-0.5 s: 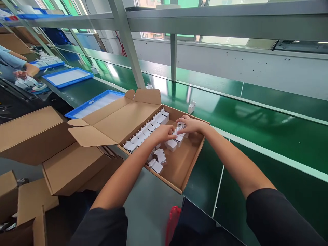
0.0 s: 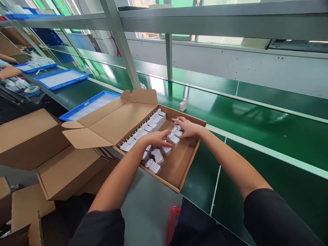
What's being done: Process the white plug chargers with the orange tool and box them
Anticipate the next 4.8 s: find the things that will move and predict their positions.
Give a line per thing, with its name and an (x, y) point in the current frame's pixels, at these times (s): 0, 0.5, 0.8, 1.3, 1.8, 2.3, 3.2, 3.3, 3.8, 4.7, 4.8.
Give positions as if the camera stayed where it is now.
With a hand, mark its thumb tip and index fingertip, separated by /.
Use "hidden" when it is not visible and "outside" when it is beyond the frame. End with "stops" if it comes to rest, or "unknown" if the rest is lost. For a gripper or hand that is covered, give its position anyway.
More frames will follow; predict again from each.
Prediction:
bunch of white plug chargers: (176, 134) (182, 125) (231, 130) (226, 144) stops
bunch of white plug chargers: hidden (164, 149) (164, 149) (164, 149) (157, 151) (165, 145) (167, 153) (168, 155) (163, 158) (163, 147) (187, 138)
left hand: (172, 146)/(171, 132) (170, 143)/(170, 132) (171, 143)/(170, 133) (173, 138)/(169, 131) (170, 130)/(165, 137) (169, 128)/(165, 134) (174, 144)/(165, 150) (175, 146)/(165, 152) (169, 148)/(167, 144) (166, 135)/(169, 126) (168, 130)/(168, 119)
right hand: (181, 140)/(172, 120) (180, 132)/(179, 106) (225, 134)/(239, 107) (203, 132)/(217, 116) (156, 158)/(160, 132) (171, 146)/(166, 131) (176, 153)/(174, 135) (174, 161)/(170, 136) (163, 169)/(164, 137) (161, 156)/(163, 125) (184, 151)/(195, 113)

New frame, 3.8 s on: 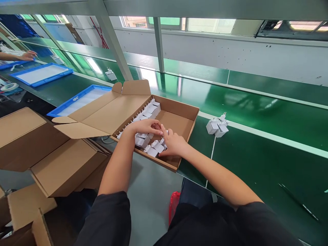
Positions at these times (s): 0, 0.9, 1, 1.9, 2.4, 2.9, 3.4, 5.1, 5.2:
bunch of white plug chargers: (160, 146) (158, 136) (180, 123) (222, 134) stops
bunch of white plug chargers: (142, 139) (142, 139) (142, 139) (142, 139) (142, 139) (145, 136) (143, 136) (230, 145) (230, 145)
left hand: (164, 135)/(162, 132) (161, 123)/(163, 115) (162, 118)/(161, 108) (152, 109)/(154, 108) (151, 110)/(153, 107) (150, 110)/(153, 108) (148, 110)/(151, 107) (128, 102)/(131, 101) (130, 105)/(133, 103)
right hand: (160, 155)/(159, 126) (157, 143)/(157, 114) (179, 135)/(187, 99) (164, 151)/(162, 137) (156, 155)/(144, 149) (151, 137)/(146, 119) (145, 144)/(142, 123) unknown

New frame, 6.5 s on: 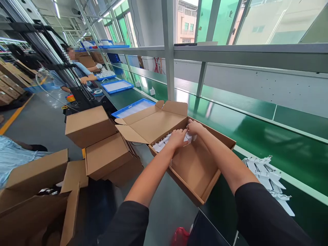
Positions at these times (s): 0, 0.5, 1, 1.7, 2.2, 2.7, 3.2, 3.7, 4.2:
bunch of white plug chargers: (187, 137) (191, 137) (189, 140) (293, 228) (284, 210) stops
white plug charger: hidden hidden hidden hidden (275, 214) (268, 215) outside outside outside
left hand: (187, 142)/(187, 132) (186, 144)/(191, 132) (182, 147)/(189, 134) (193, 138)/(194, 123) (245, 221)/(248, 203) (263, 223)/(264, 204) (272, 233)/(269, 222) outside outside
right hand: (186, 133)/(186, 129) (193, 138)/(190, 126) (188, 146)/(185, 126) (288, 232)/(302, 197) unknown

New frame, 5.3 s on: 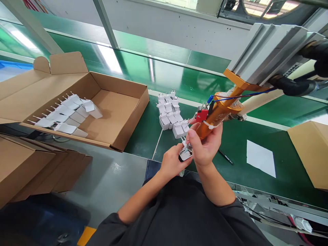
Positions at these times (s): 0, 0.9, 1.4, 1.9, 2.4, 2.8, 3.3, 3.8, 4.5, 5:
orange pneumatic dispensing tool: (224, 108) (244, 122) (248, 128) (249, 126) (244, 125) (227, 113) (218, 111) (221, 114) (224, 112) (237, 116)
white plug charger: (186, 153) (184, 151) (196, 140) (200, 133) stops
white plug charger: (178, 130) (178, 130) (178, 130) (176, 128) (175, 146) (178, 149) (180, 154) (181, 154) (186, 156) (184, 145)
left hand: (189, 158)/(187, 151) (185, 152)/(187, 142) (196, 144)/(194, 134) (180, 131)/(174, 117) (174, 147)/(168, 134) (181, 153)/(177, 147) (182, 159)/(183, 150) (184, 159)/(183, 152) (192, 158)/(188, 150) (187, 146)/(186, 140)
right hand: (188, 131)/(201, 123) (220, 137)/(226, 134) (227, 141)/(231, 137) (228, 142)/(233, 137) (223, 141)/(228, 136) (198, 132)/(210, 126) (191, 129)/(200, 127) (187, 131)/(202, 128) (188, 132)/(202, 128) (215, 133)/(220, 128)

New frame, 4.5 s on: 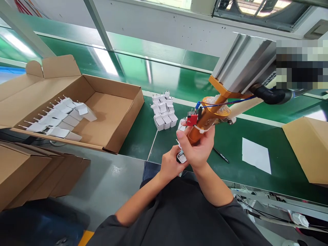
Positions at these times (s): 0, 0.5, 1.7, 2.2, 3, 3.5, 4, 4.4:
orange pneumatic dispensing tool: (214, 112) (228, 116) (240, 133) (239, 135) (235, 144) (241, 139) (239, 132) (218, 118)
white plug charger: (195, 132) (195, 132) (195, 132) (203, 125) (187, 87) (143, 74) stops
white plug charger: (182, 156) (181, 146) (183, 148) (209, 132) (186, 88) (144, 78) stops
white plug charger: (182, 126) (182, 126) (182, 126) (182, 126) (182, 126) (183, 123) (178, 141) (175, 148)
left hand: (188, 158)/(184, 151) (183, 146)/(182, 141) (177, 149)/(173, 138) (193, 138)/(202, 126) (187, 90)/(182, 74) (185, 129)/(183, 111) (175, 144)/(178, 128) (176, 152)/(174, 143)
right hand: (179, 132)/(193, 128) (206, 132)/(212, 128) (224, 149)/(227, 146) (226, 149)/(227, 142) (226, 150)/(225, 149) (228, 149)/(230, 149) (221, 146)/(224, 142) (197, 137)/(202, 131)

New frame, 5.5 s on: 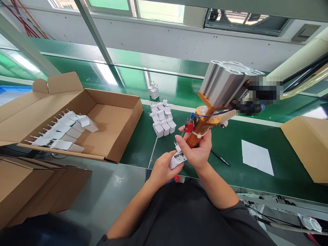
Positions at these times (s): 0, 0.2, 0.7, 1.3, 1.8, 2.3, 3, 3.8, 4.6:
orange pneumatic dispensing tool: (207, 118) (206, 117) (208, 116) (220, 120) (224, 124) (226, 126) (225, 127) (213, 118) (203, 119)
white plug charger: (177, 159) (178, 159) (180, 161) (177, 151) (180, 156) (191, 132) (188, 130) (188, 130) hidden
white plug charger: (159, 130) (159, 130) (159, 130) (159, 130) (159, 130) (159, 130) (158, 135) (173, 152) (178, 160)
left hand: (180, 164)/(179, 155) (180, 163)/(179, 155) (187, 164)/(184, 156) (178, 152)/(181, 144) (180, 157)/(178, 150) (189, 136)/(188, 127) (162, 141)/(150, 123) (177, 158)/(172, 149) (181, 164)/(179, 157)
right hand: (177, 136)/(190, 133) (173, 137)/(190, 133) (175, 139)/(187, 133) (199, 138)/(205, 133) (203, 140)/(209, 135) (209, 142)/(214, 139) (207, 143)/(212, 139) (191, 139)/(199, 134) (182, 136)/(191, 131)

